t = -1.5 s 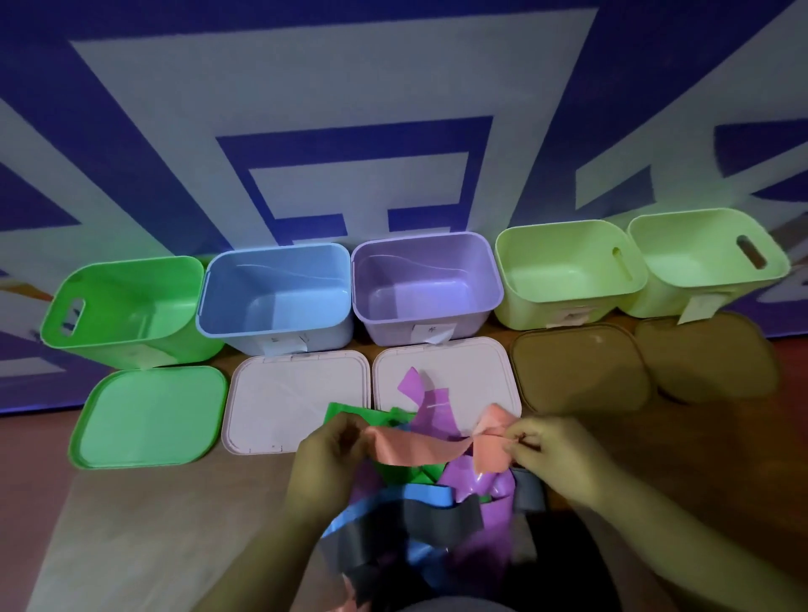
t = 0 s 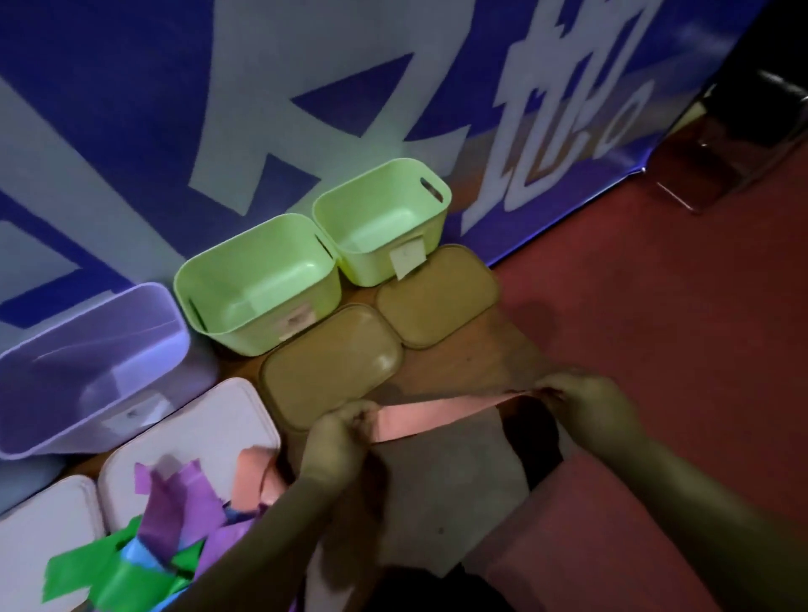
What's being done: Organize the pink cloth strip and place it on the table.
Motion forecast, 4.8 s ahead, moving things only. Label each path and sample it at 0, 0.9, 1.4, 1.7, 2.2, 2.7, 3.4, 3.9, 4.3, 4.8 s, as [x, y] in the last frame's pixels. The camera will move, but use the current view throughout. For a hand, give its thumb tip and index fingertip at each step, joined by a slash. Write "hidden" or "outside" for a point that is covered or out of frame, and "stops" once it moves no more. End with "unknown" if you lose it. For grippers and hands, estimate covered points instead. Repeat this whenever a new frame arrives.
pink cloth strip: [442, 411] [485, 411] [485, 411] [485, 411] [485, 411] [485, 411] hidden hidden hidden hidden
pink cloth strip: [256, 477] [256, 477] [257, 473] [259, 479] [247, 470] [340, 454] [453, 414] [472, 395] stops
left hand: [368, 425]/[383, 420] [224, 531]/[222, 505] [211, 498]/[198, 470] [219, 488]/[213, 467] [170, 498]/[181, 486] [233, 476]/[239, 483] [395, 412]/[392, 386] [257, 543]/[243, 503] outside outside
right hand: [547, 407]/[540, 397] [330, 486]/[333, 461] [246, 491]/[250, 462] [248, 504]/[247, 490] [273, 483]/[261, 482] [386, 466]/[375, 456] [530, 411]/[526, 401] [378, 478]/[374, 437] [217, 606]/[218, 555] outside

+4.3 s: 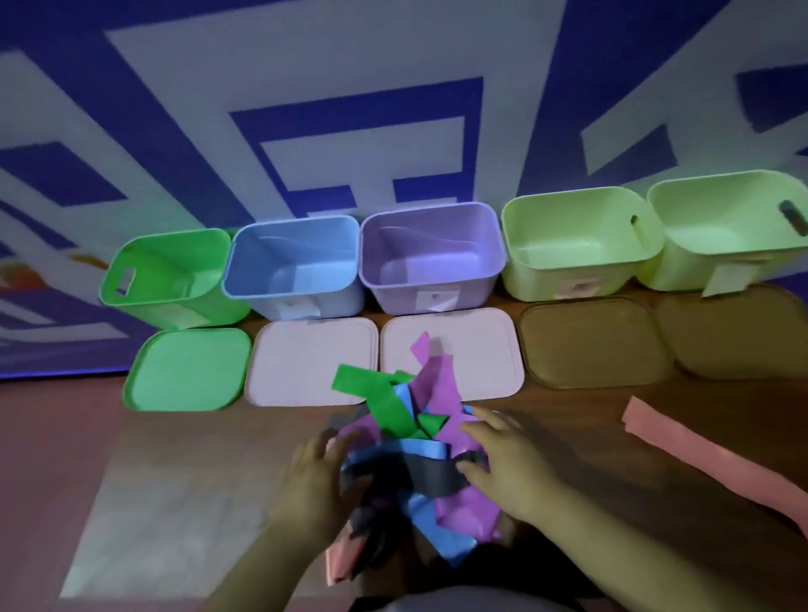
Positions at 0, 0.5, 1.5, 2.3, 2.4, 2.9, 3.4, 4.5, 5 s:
pink cloth strip: [342, 553] [342, 553] [269, 482] [324, 427] [356, 426] [562, 452] [729, 468] [722, 462] [722, 462]
left hand: [366, 483]/[355, 441] [301, 484]/[295, 438] [180, 449]/[186, 444] [247, 395]/[253, 380] [269, 388]/[275, 377] [474, 394]/[488, 389] [657, 409]/[662, 398] [364, 457]/[366, 423] [341, 448]/[348, 411]
right hand: [462, 470]/[463, 436] [362, 475]/[363, 437] [255, 458]/[244, 449] [347, 440]/[330, 409] [379, 439]/[363, 409] [627, 472]/[611, 454] outside [458, 452]/[453, 426] [455, 432]/[445, 412]

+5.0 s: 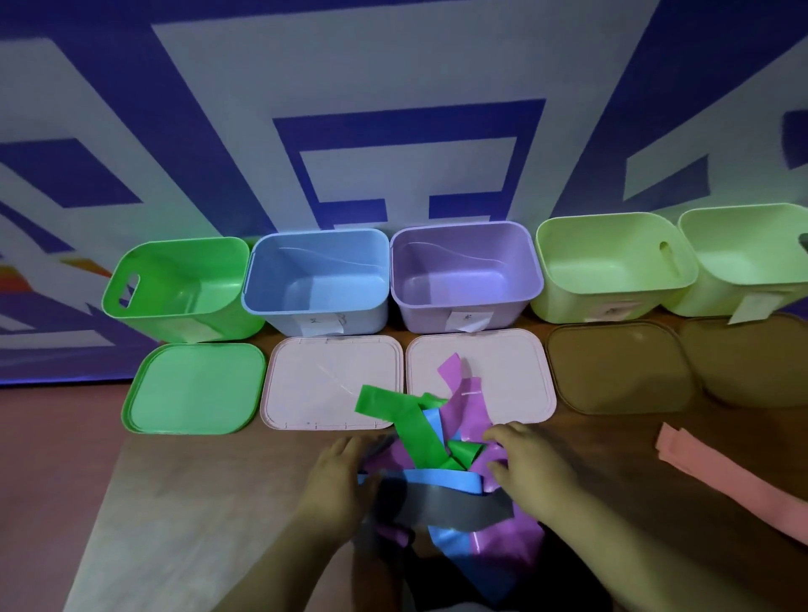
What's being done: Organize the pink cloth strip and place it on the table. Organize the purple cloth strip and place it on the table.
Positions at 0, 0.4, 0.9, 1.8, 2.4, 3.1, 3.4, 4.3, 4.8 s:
purple cloth strip: [505, 524] [509, 512] [534, 506] [439, 465] [313, 503] [185, 513] [216, 502] [230, 511] [230, 511]
left hand: [376, 478]/[384, 438] [438, 463]/[435, 434] [522, 506]/[511, 487] [387, 492]/[392, 463] [213, 552]/[232, 526] [61, 548]/[74, 526] [136, 505]/[148, 469] [366, 447]/[370, 404] [439, 374]/[440, 343]
right hand: [496, 462]/[483, 439] [499, 458]/[483, 444] [534, 449]/[523, 425] [477, 450]/[469, 433] [346, 470]/[335, 464] [189, 478]/[173, 476] [227, 447]/[232, 425] [459, 455]/[460, 430] [487, 393]/[488, 373]

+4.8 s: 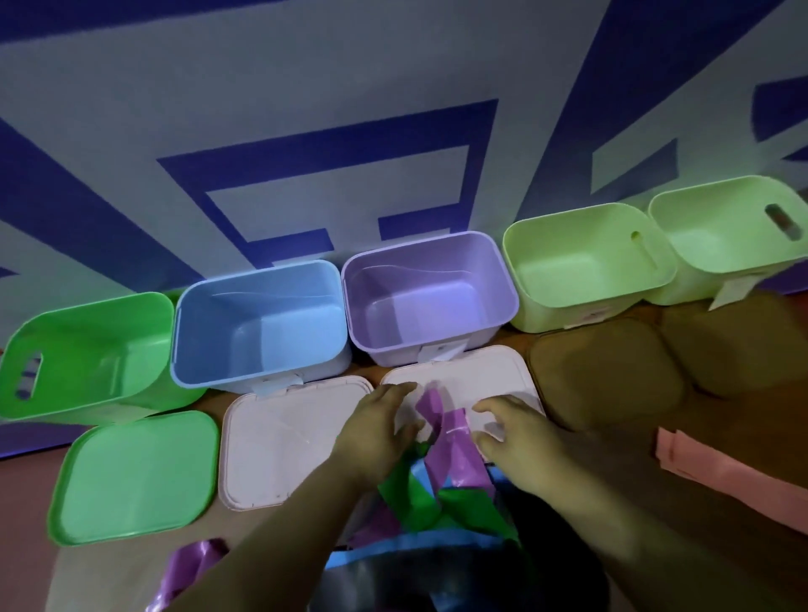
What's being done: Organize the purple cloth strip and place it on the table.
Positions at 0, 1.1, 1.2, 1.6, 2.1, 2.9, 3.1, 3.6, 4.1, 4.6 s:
purple cloth strip: [432, 414] [383, 451] [376, 457] [326, 482] [254, 522] outside outside [179, 600] stops
left hand: [418, 422]/[414, 384] [363, 449]/[373, 457] [356, 455]/[365, 468] [273, 461]/[279, 476] [103, 500]/[93, 478] outside outside outside/[138, 584] [295, 605]/[304, 542] [392, 528]/[387, 478]
right hand: [474, 436]/[472, 410] [409, 466]/[403, 451] [402, 469]/[396, 451] [352, 486]/[331, 466] [305, 524]/[277, 496] [182, 606]/outside [167, 597]/[155, 598] [272, 594]/[265, 557] [440, 606]/[437, 565] [484, 522]/[484, 494]

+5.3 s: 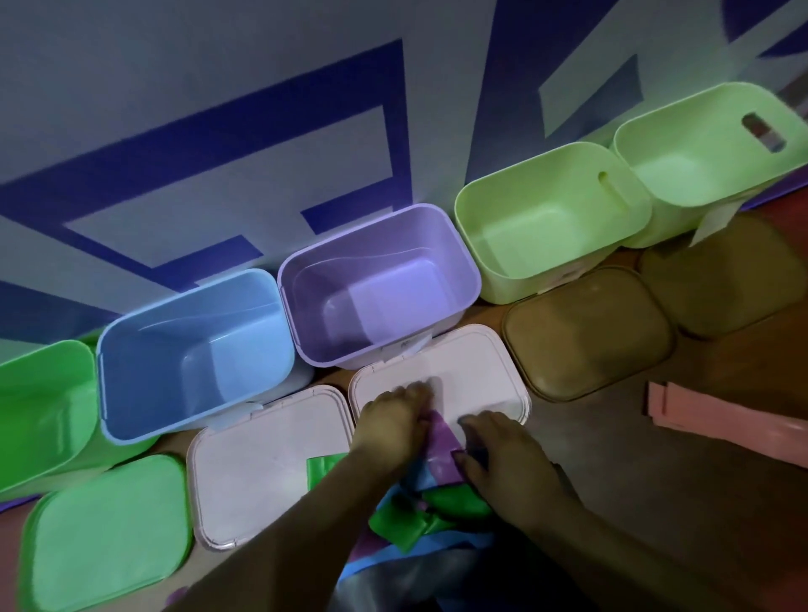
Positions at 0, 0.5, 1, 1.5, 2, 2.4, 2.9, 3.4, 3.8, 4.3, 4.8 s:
purple cloth strip: [441, 449] [442, 484] outside outside outside outside outside stops
purple cloth strip: [369, 544] [369, 544] [369, 544] [369, 544] [369, 544] [369, 544] [369, 544] [369, 544] [369, 544] [346, 564] outside
left hand: [427, 419]/[429, 386] [407, 454]/[426, 457] [338, 510]/[350, 498] [126, 602]/[116, 595] outside outside outside outside/[286, 585] [342, 589]/[340, 538] [305, 590]/[326, 557] outside
right hand: [458, 456]/[459, 426] [452, 489]/[447, 482] [465, 553]/[451, 510] outside outside outside outside/[285, 604] [403, 597]/[388, 554] [391, 567]/[377, 527] [361, 563]/[341, 519] outside

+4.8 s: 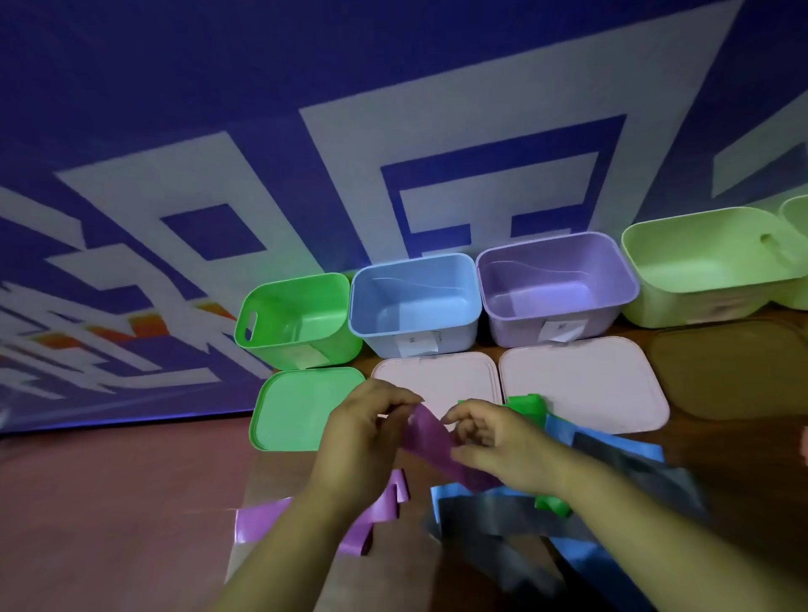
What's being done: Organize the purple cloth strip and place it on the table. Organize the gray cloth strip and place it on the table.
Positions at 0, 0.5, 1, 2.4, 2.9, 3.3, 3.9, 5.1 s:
purple cloth strip: [439, 445] [348, 477] [288, 517] [296, 495] stops
gray cloth strip: [478, 442] [478, 442] [478, 442] [478, 442] [478, 442] [478, 442] [472, 451] [544, 455]
left hand: [402, 412]/[419, 407] [285, 455]/[290, 448] [215, 499]/[217, 489] [346, 504]/[351, 469] [426, 478]/[425, 438] [451, 443]/[453, 402] [452, 426]/[455, 426] [476, 400]/[482, 399]
right hand: [452, 456]/[442, 427] [378, 482]/[356, 454] [314, 527]/[290, 502] [447, 495]/[442, 471] [501, 469]/[495, 444] [489, 449]/[487, 421] [481, 461]/[474, 425] [621, 494]/[594, 461]

